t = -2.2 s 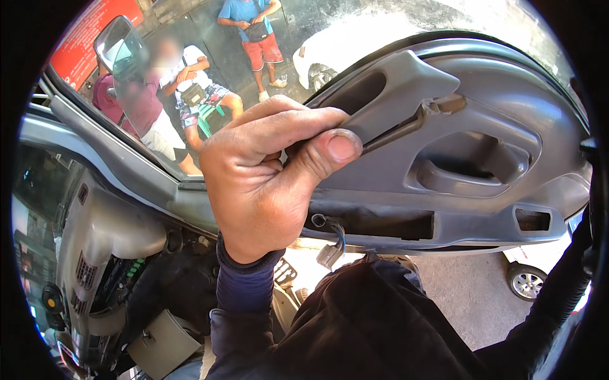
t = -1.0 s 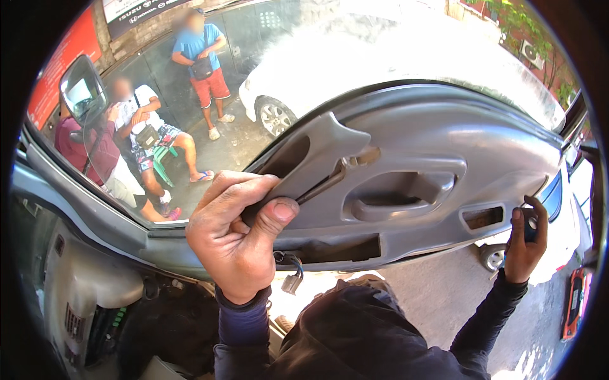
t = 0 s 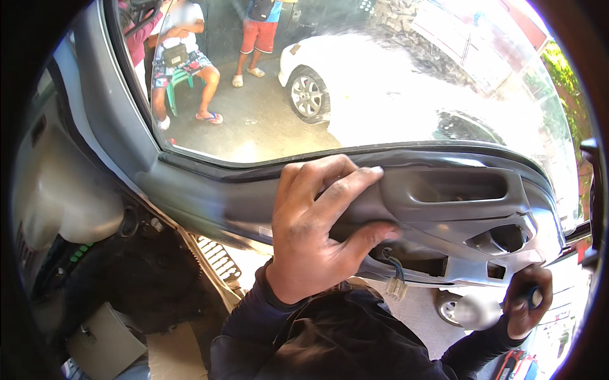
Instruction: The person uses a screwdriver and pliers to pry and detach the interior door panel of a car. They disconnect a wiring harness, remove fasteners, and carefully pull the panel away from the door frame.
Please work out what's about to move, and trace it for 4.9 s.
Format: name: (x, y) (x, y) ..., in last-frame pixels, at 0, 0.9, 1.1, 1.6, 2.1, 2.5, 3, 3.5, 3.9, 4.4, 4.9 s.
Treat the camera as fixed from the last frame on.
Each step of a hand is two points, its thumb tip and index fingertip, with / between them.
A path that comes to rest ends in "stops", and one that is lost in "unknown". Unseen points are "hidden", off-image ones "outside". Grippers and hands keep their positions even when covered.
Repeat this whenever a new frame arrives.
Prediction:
blue-handled flat screwdriver: hidden hidden hidden hidden hidden (207, 325) (256, 353) (255, 297) (266, 253) (286, 261) (310, 250)
blue-handled screwdriver with dark shaft: (535, 298) (256, 295) (213, 281) (170, 294) (159, 288) (159, 288) hidden hidden hidden hidden hidden
left hand: (395, 235)/(370, 172) (322, 223)/(316, 195) (139, 254)/(144, 244) (161, 326)/(166, 322) (153, 338)/(156, 332) (214, 340)/(217, 333) (283, 376)/(253, 356) (247, 327)/(221, 301) (252, 277)/(232, 248) (266, 270)/(248, 267) (292, 265)/(269, 252)

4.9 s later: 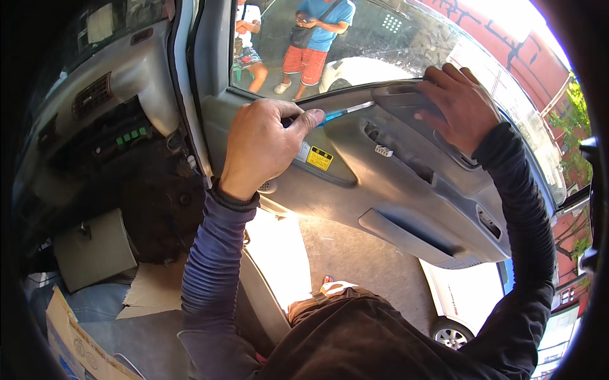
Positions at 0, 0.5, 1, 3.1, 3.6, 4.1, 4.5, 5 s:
gray plastic door handle trim: (414, 96) (409, 91) (408, 92) (411, 89) (406, 86) (402, 91) stops
blue-handled flat screwdriver: (328, 117) (318, 99) (319, 119) (335, 122) (335, 118) (333, 114) (337, 112) (334, 119)
left hand: (317, 118)/(301, 124) (316, 91)/(297, 99) (316, 106)/(310, 117) (330, 130)/(322, 130) (328, 126)/(321, 120) (327, 118)/(319, 117) (328, 115)/(315, 133) (332, 127)/(318, 124)
right hand: (424, 108)/(428, 95) (417, 98)/(425, 92) (417, 97)/(427, 93) (423, 91)/(431, 84) (422, 85)/(423, 73) (411, 100)/(419, 88) (385, 101)/(395, 92) (390, 100)/(402, 93)

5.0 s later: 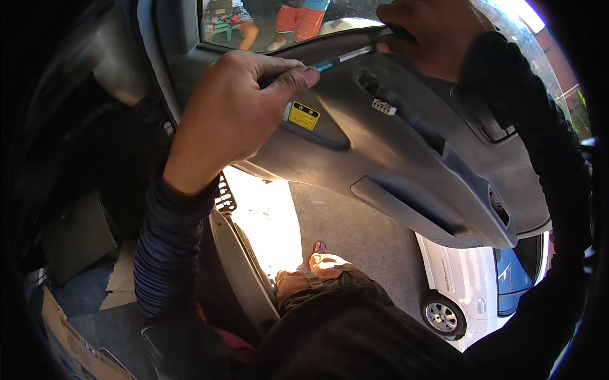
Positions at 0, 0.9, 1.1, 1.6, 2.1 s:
gray plastic door handle trim: (409, 38) (440, 40) (420, 30) (413, 36) outside
blue-handled flat screwdriver: (322, 67) (327, 71) (330, 65) (334, 63) (304, 28)
left hand: (317, 76)/(300, 75) (319, 78)/(299, 76) (321, 73)/(304, 70) (325, 76)/(310, 79) (290, 39)/(277, 41)
right hand: (398, 50)/(414, 44) (389, 46)/(403, 35) (400, 47)/(410, 34) (397, 43)/(404, 25) outside

